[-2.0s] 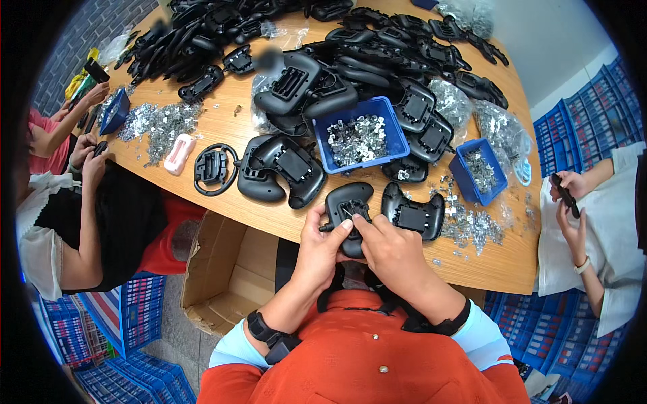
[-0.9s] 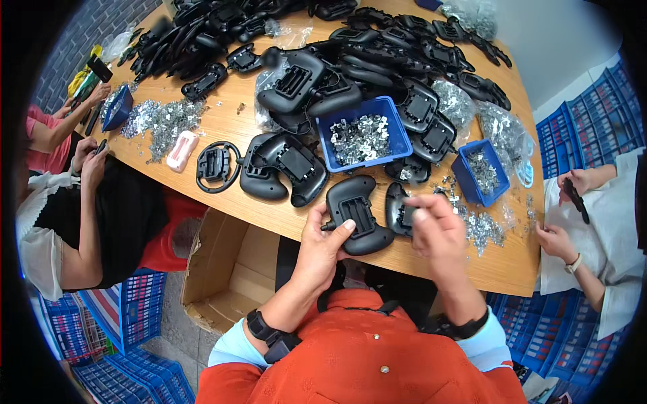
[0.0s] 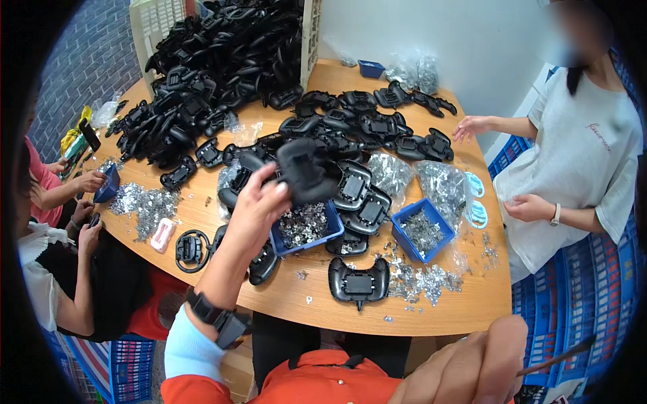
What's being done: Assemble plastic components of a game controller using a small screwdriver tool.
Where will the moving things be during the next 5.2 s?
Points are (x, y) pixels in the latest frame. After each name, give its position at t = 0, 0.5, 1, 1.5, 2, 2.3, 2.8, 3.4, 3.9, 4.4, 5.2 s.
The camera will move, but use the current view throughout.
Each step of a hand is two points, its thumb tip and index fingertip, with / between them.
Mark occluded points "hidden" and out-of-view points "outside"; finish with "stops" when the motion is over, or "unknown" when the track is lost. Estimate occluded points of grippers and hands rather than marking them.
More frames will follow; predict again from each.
small screwdriver: (554, 360) (560, 356) (386, 270) (398, 249) (365, 262) (346, 269) (315, 299) (347, 284) (330, 301) (317, 310) (331, 305)
black controller shell: (304, 172) (338, 149) stops
black controller shell: (244, 178) (248, 174) (253, 174) (278, 191) (328, 276) (309, 290) (307, 300) (314, 298) (306, 308) stops
left hand: (284, 187)/(278, 167) (249, 189)/(229, 167) (258, 200)/(241, 174) (269, 230)/(268, 191) (309, 307)/(277, 254) (308, 306)/(296, 274) (306, 315)/(293, 282) (299, 322)/(300, 305) (304, 334)/(315, 325) (306, 336)/(305, 325) (304, 338)/(308, 324)
right hand: (511, 375)/(497, 381) (514, 380)/(484, 389) (390, 284)/(378, 280) (390, 272)/(391, 264) (364, 273)/(359, 277) (350, 286)/(345, 277) (336, 314)/(326, 300) (355, 298)/(350, 287) (333, 312)/(336, 305) (338, 328)/(326, 310) (349, 320)/(341, 306)

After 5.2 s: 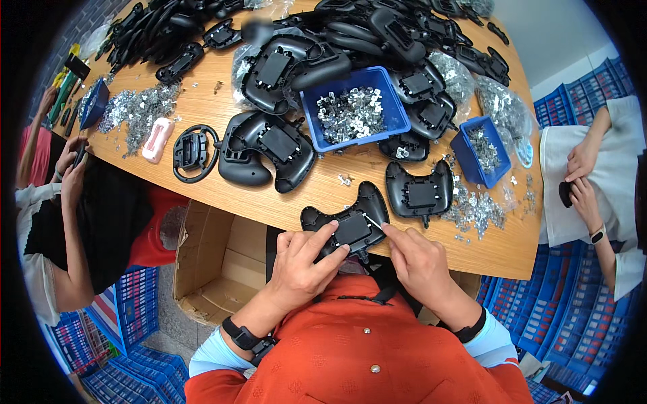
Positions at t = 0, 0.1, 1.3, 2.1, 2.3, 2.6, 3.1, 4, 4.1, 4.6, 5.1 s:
small screwdriver: (375, 224) (375, 224) (383, 231) (381, 227) (379, 228) (378, 230) (348, 244) (358, 242) (356, 249) (359, 243) hidden
black controller shell: (350, 224) (350, 224) (351, 222) (352, 222) (353, 222) (353, 222) (353, 222) (355, 217) (355, 217) (350, 207) (344, 195)
left hand: (336, 264)/(346, 248) (337, 264)/(347, 248) (342, 264)/(352, 247) (344, 264)/(353, 246) (344, 263)/(353, 245) (343, 263)/(351, 246) (347, 263)/(335, 225) (351, 258)/(340, 222) (351, 257)/(338, 222) unknown
right hand: (395, 245)/(388, 227) (395, 244)/(388, 227) (400, 258)/(394, 233) (396, 253)/(392, 229) (394, 256)/(388, 230) (398, 256)/(392, 230) (372, 267)/(361, 246) (381, 265)/(372, 242) (378, 271)/(370, 250) (381, 269)/(373, 247) (406, 237)/(402, 213)

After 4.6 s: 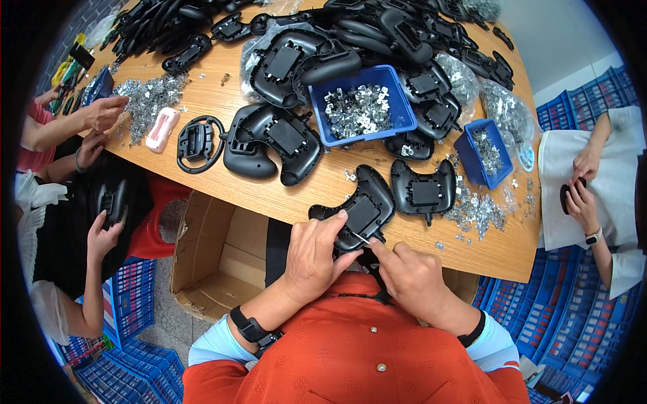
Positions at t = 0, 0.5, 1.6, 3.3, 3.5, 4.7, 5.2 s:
small screwdriver: (362, 239) hidden (357, 199) (423, 173) (415, 180) (377, 211) (375, 199)
black controller shell: (354, 202) (349, 190) (345, 199) (381, 199) (357, 210) (359, 218) (357, 213)
right hand: (382, 265)/(375, 243) (409, 234)/(406, 209) (380, 229)/(371, 203) (410, 198)/(408, 179) (403, 216)/(404, 194) (398, 234)/(392, 214) (393, 225)/(389, 204)

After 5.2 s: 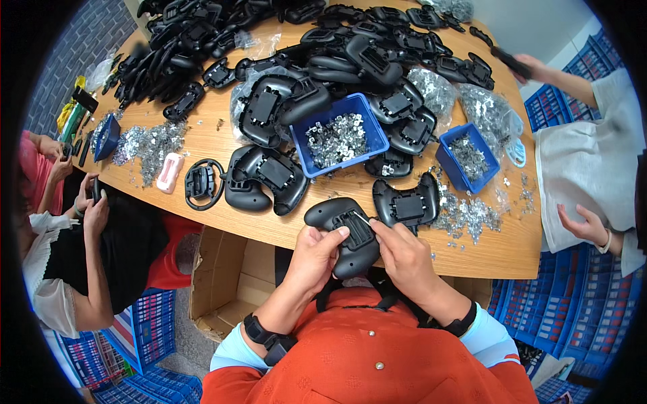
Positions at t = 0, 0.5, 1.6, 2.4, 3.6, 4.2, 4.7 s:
small screwdriver: (362, 219) (375, 212) (411, 202) (409, 206) (348, 238) (343, 240) (337, 240)
black controller shell: (347, 233) (349, 234) (302, 205) hidden hidden hidden hidden
black controller shell: (263, 108) (263, 108) (263, 108) (249, 91) (347, 246) stops
left hand: (346, 229)/(346, 231) (349, 226)/(347, 226) (294, 208)/(285, 184) (252, 110)/(223, 82) (345, 249)/(327, 226) (347, 252)/(333, 227) (348, 252)/(334, 226)
right hand: (382, 241)/(375, 222) (390, 233)/(384, 216) (409, 214)/(410, 202) (412, 225)/(407, 210) (365, 252)/(359, 231) (359, 247)/(356, 233) (355, 242)/(356, 237)

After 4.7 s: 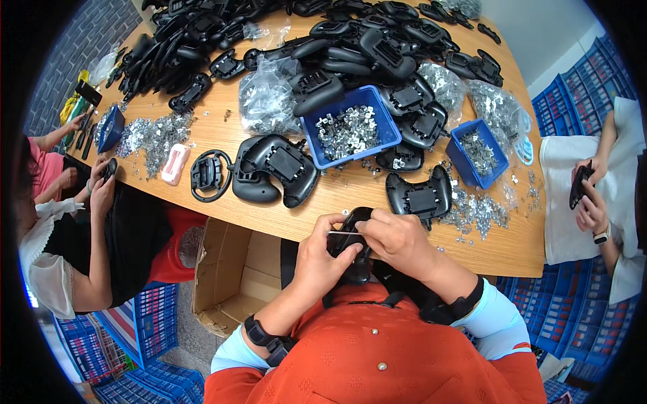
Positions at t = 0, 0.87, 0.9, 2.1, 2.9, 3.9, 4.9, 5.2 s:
small screwdriver: (347, 233) (351, 248) (346, 247) (350, 250) (351, 250) (363, 220) (361, 220) (370, 222)
black controller shell: (352, 242) (349, 228) (349, 228) (347, 226) (347, 225) (368, 209) (341, 216) (333, 214)
left hand: (357, 246)/(344, 219) (338, 230)/(328, 204) (339, 230)/(329, 204) (337, 230)/(328, 205) (337, 232)/(328, 205) (332, 218)/(351, 181) (324, 216)/(363, 192) (346, 241)/(355, 188)
right hand: (365, 236)/(365, 230) (363, 258)/(365, 244) (358, 261)/(360, 247) (378, 267)/(364, 249) (373, 265)/(362, 249) (365, 251)/(378, 217) (388, 238)/(374, 218) (390, 244)/(384, 225)

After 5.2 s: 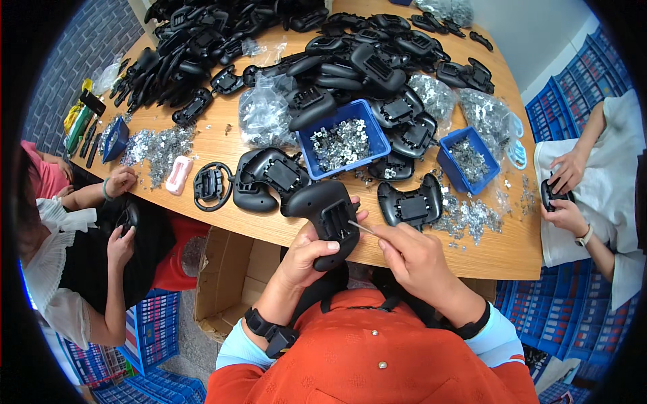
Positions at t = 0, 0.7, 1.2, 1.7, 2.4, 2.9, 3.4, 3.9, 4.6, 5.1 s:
small screwdriver: (362, 228) (340, 247) (434, 172) (379, 144) (310, 115) (339, 144) (372, 180) (407, 220) (371, 230) (347, 236)
black controller shell: (328, 221) (345, 227) (341, 222) (364, 206) hidden hidden hidden hidden hidden hidden
black controller shell: (310, 107) (310, 107) (310, 107) (310, 107) (306, 109) (345, 84) (367, 246) (364, 235) (341, 245) (338, 244)
left hand: (339, 246)/(348, 197) (351, 266)/(361, 235) (347, 252)/(351, 206) (367, 237)/(359, 187) (264, 221)/(258, 207) (286, 225)/(284, 212) (345, 246)/(360, 228) (345, 255)/(340, 223) (338, 247)/(333, 215) (337, 242)/(329, 214)
right hand: (382, 249)/(375, 231) (360, 253)/(362, 246) (419, 178)/(422, 163) (383, 208)/(387, 215) (325, 133)/(316, 105) (390, 82)/(389, 75) (397, 241)/(397, 225) (393, 249)/(389, 235) (378, 281)/(367, 263) (373, 259)/(361, 237)

